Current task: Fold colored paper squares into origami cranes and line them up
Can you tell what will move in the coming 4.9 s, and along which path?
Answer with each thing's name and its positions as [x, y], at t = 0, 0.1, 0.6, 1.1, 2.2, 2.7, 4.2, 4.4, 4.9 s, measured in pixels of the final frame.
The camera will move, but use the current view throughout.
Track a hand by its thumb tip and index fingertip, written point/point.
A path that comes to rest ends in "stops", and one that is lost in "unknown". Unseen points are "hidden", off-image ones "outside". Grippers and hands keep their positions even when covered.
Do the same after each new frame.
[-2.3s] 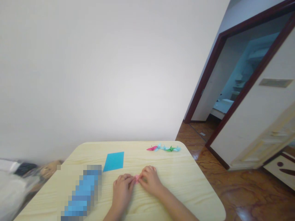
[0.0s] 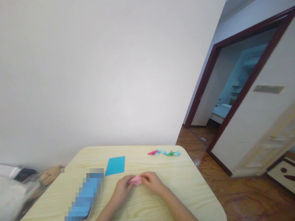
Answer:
left hand: [134, 181]/[137, 178] [134, 181]/[137, 174] [137, 186]/[142, 184] [137, 181]/[139, 183] [137, 179]/[137, 181] [136, 177]/[136, 177] [139, 183]/[143, 185] stops
right hand: [143, 178]/[138, 179] [143, 179]/[139, 180] [143, 180]/[142, 177] [142, 183]/[142, 182] [141, 178]/[142, 175] [143, 179]/[144, 174] [143, 180]/[143, 182] stops

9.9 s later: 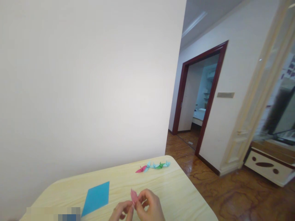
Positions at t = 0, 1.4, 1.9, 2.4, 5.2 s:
light pink origami paper: [135, 197] [134, 197] [136, 196] [139, 203] [134, 208]
right hand: [135, 199]/[137, 204] [138, 199]/[137, 205] [136, 201]/[136, 200] [141, 206]/[138, 208] [132, 214]/[135, 210]

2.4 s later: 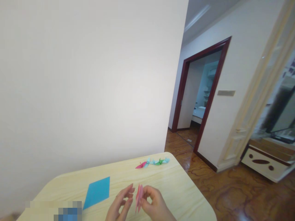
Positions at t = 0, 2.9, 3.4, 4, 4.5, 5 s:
light pink origami paper: [139, 197] [134, 201] [134, 201] [134, 209] [134, 211] [135, 214]
right hand: [140, 200]/[138, 202] [132, 207]/[135, 203] [132, 202]/[134, 204] [137, 208]/[137, 206] outside outside

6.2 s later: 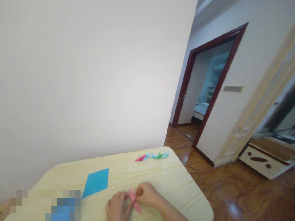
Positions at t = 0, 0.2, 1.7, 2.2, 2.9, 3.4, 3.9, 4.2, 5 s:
right hand: [136, 200]/[135, 199] [137, 199]/[135, 200] [136, 206]/[139, 204] [131, 204]/[134, 198] [131, 195]/[129, 200] [133, 195]/[135, 199] [133, 207]/[135, 205] stops

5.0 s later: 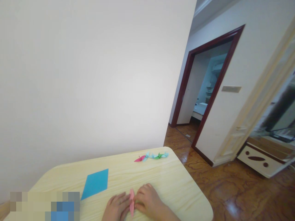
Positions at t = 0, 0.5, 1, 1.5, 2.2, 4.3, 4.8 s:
light pink origami paper: [132, 202] [131, 196] [132, 195] [130, 195] [133, 200] [130, 199] [128, 200]
left hand: [131, 208]/[135, 200] [130, 202]/[131, 202] [129, 198]/[130, 199] [127, 198]/[127, 193] [126, 211]/[135, 195] unknown
right hand: [134, 208]/[135, 204] [135, 198]/[135, 200] [134, 194]/[136, 197] [132, 197]/[135, 197] [135, 199]/[135, 198] [130, 201]/[129, 205] [131, 201]/[130, 200]

